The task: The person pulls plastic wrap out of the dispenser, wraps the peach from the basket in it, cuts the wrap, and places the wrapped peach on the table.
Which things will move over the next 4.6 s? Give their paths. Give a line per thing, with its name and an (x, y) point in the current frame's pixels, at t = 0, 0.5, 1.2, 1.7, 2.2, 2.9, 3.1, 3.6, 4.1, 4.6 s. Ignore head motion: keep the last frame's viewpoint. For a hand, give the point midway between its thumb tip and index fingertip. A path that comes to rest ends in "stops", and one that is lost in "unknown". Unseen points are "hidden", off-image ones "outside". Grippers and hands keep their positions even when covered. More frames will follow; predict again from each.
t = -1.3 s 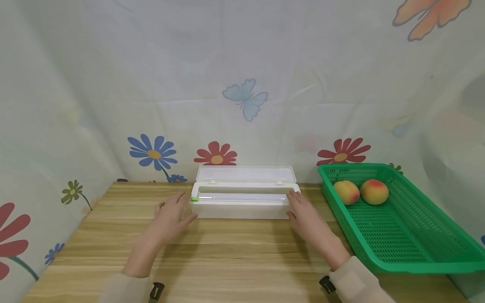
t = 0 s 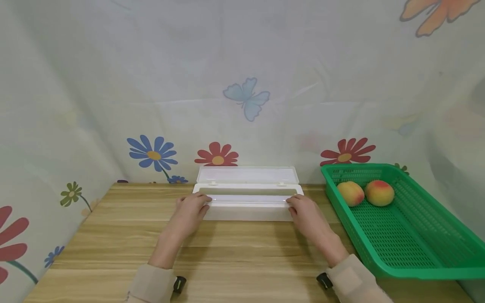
clear plastic wrap: (249, 201) (249, 201) (250, 200) (251, 198) (251, 196) (251, 192) (251, 191) stops
left hand: (216, 202) (216, 202) (217, 200) (215, 195) (214, 190) (214, 185) (213, 184) (213, 182) stops
right hand: (289, 204) (290, 204) (291, 201) (293, 195) (295, 190) (297, 186) (297, 185) (300, 184) (302, 183) (304, 182)

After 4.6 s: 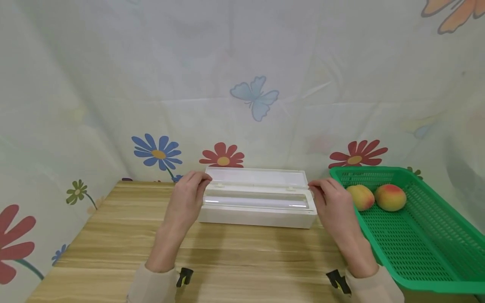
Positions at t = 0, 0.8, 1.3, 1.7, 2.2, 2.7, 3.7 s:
clear plastic wrap: (259, 191) (260, 192) (260, 192) (261, 193) (261, 194) (263, 197) (263, 219)
left hand: (216, 181) (213, 182) (211, 182) (210, 183) (209, 184) (207, 188) (208, 230)
right hand: (313, 185) (317, 187) (320, 188) (324, 189) (328, 192) (332, 195) (336, 231)

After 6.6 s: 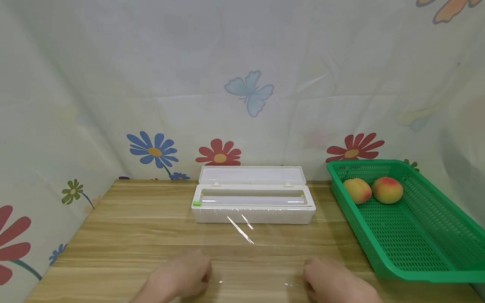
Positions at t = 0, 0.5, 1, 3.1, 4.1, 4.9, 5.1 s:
yellow-red peach: (357, 191) (357, 191) (357, 191) (356, 191) (363, 181) (351, 166) (339, 168)
left hand: (206, 282) (211, 278) (214, 270) (219, 265) stops
right hand: (318, 289) (317, 284) (325, 264) (351, 191) (360, 180) (348, 165) (339, 168)

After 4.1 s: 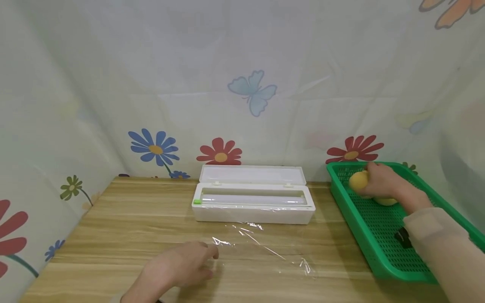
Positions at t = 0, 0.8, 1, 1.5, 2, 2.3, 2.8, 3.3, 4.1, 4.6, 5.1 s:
clear plastic wrap: (260, 242) (260, 242) (260, 242) (260, 242) (260, 242) (260, 242) (260, 242) (238, 237) (258, 237) stops
yellow-red peach: (363, 183) (351, 167) (339, 169) (299, 196) (270, 229) (258, 245) stops
left hand: (219, 263) (220, 264) (221, 264) (220, 264) (219, 264) (219, 265) (219, 268) (229, 263) (233, 266) (236, 265) (232, 267)
right hand: (360, 181) (348, 166) (339, 169) (299, 194) (271, 225) (258, 239) (253, 241) (258, 238) (283, 271) (282, 268) (281, 264)

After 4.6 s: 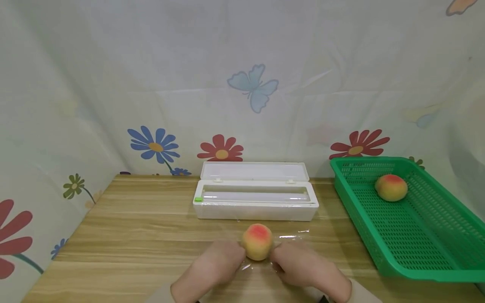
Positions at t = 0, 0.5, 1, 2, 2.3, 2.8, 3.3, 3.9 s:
clear plastic wrap: (258, 236) (258, 235) (256, 229) (255, 222) (255, 222) (256, 219) stops
yellow-red peach: (258, 242) (258, 242) (256, 235) (255, 226) (256, 225) (257, 223) (257, 220) (258, 219)
left hand: (238, 263) (234, 265) (233, 252) (235, 228) (242, 226) (245, 225) (246, 219) (255, 213)
right hand: (284, 266) (283, 262) (284, 250) (270, 222) (270, 220) unknown

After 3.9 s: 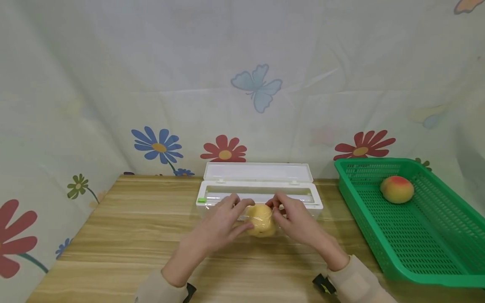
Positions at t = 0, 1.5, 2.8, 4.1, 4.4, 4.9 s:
clear plastic wrap: (260, 217) (264, 215) (257, 211) (253, 209) stops
yellow-red peach: (261, 220) (260, 217) (257, 209) (259, 205) stops
left hand: (258, 214) (262, 214) (257, 198) (215, 199) (218, 198) (220, 195)
right hand: (276, 208) (281, 199) (257, 210) (259, 203) stops

